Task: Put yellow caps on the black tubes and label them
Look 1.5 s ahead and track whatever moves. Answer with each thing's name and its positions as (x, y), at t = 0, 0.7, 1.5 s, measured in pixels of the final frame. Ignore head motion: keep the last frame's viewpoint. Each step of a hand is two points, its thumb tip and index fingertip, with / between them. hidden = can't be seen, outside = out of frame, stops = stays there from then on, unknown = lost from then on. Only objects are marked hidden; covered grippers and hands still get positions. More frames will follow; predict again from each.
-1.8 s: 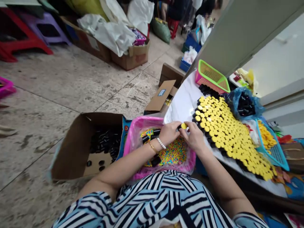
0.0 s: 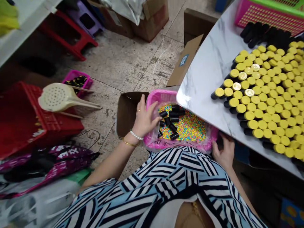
pink basket of colorful beads: (181, 124) (179, 139) (186, 130)
left hand: (161, 115)/(158, 102) (155, 129)/(162, 118) (206, 74)/(212, 75)
right hand: (214, 141)/(220, 133) (209, 153)/(206, 136) (301, 129)/(282, 116)

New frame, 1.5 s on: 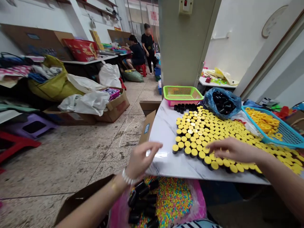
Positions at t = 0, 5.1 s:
bunch of black tubes: (185, 108) (151, 128)
right hand: (218, 155)/(210, 150) (155, 130)/(160, 128)

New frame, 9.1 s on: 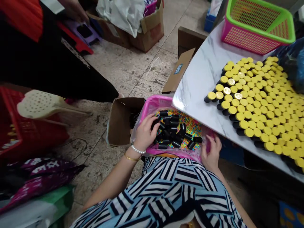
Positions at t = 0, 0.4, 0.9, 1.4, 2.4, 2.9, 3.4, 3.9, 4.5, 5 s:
bunch of black tubes: (171, 130) (164, 125) (163, 121) (161, 118) stops
yellow flip cap: hidden hidden hidden hidden (192, 132) (199, 138) (205, 139) (202, 141) stops
left hand: (158, 124)/(158, 118) (190, 147)/(192, 137) (172, 132)/(170, 131) (188, 121)/(188, 122) (182, 117)/(183, 115) (192, 126)/(193, 122) (190, 136)/(195, 132) (192, 136)/(197, 131) (192, 134)/(196, 128) (186, 131)/(192, 127)
right hand: (207, 144)/(208, 136) (209, 146)/(204, 136) (209, 144)/(208, 138) (196, 125)/(194, 118) (194, 134)/(191, 129) (201, 139)/(196, 134) (205, 141)/(201, 135) (203, 142)/(199, 137) (202, 143)/(203, 139) (202, 142)/(203, 139)

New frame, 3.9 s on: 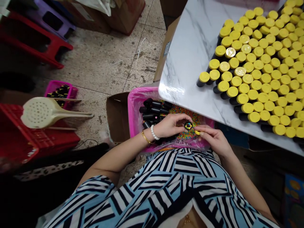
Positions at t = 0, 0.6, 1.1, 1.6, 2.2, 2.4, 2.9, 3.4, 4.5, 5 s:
black tube: (188, 126) (185, 123) (183, 121) (186, 106) (180, 96) (179, 96) (181, 96) (182, 97) (182, 102) (184, 103)
yellow flip cap: (198, 133) (198, 134) (199, 133) (197, 132) (180, 95) (180, 95) (181, 93) (182, 94) (183, 99) (185, 101)
left hand: (186, 129)/(192, 123) (186, 127)/(190, 119) (181, 123)/(186, 119) (186, 112)/(188, 101) (181, 101)/(183, 95) (184, 100)/(184, 96) (184, 99)/(185, 91) (183, 99)/(186, 93) (186, 106)/(189, 103) (187, 107)/(188, 98)
right hand: (199, 134)/(194, 129) (198, 136)/(200, 131) (198, 134)/(200, 130) (200, 129)/(199, 124) (184, 92)/(189, 93) (183, 92)/(189, 94) (186, 90)/(191, 94) (187, 92)/(192, 93) (196, 101)/(192, 98) (185, 98)/(188, 95)

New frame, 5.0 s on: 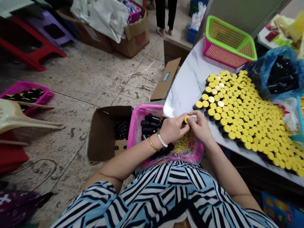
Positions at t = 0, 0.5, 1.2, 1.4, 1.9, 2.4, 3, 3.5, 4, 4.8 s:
black tube: (185, 121) (197, 115) (198, 115) (198, 115) (198, 115) (198, 115) (198, 115) (198, 115) hidden hidden
yellow flip cap: (187, 119) (200, 114) stops
black tube: hidden hidden hidden hidden (177, 140) (178, 141) (178, 139) (182, 128) (178, 116) (177, 118)
yellow flip cap: hidden hidden hidden hidden hidden hidden (190, 141) (193, 141) (183, 115) (179, 117)
left hand: (187, 124)/(188, 117) (201, 121)/(193, 115) (170, 141)/(173, 138) (172, 146)/(172, 145) (176, 142)/(179, 138) (176, 144)/(181, 139) (176, 141)/(180, 136) (179, 131)/(185, 125) (179, 118)/(183, 114) (183, 113)/(181, 118)
right hand: (188, 117)/(189, 115) (200, 139)/(199, 137) (175, 148)/(173, 142) (185, 140)/(182, 133) (188, 140)/(186, 135) (184, 127)/(183, 121) (189, 141)/(187, 136) (193, 140)/(193, 135) (183, 113)/(186, 113) (181, 113)/(180, 116)

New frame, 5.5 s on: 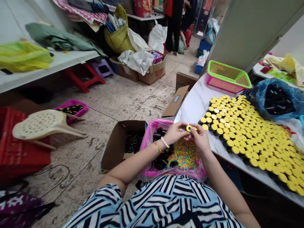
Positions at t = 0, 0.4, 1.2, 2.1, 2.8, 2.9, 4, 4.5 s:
left hand: (191, 133)/(190, 127) (191, 133)/(192, 129) (191, 135)/(192, 128) (187, 122)/(190, 130) (188, 125)/(190, 133) (188, 128)/(192, 134) (191, 121)/(190, 126) (186, 130)/(189, 127)

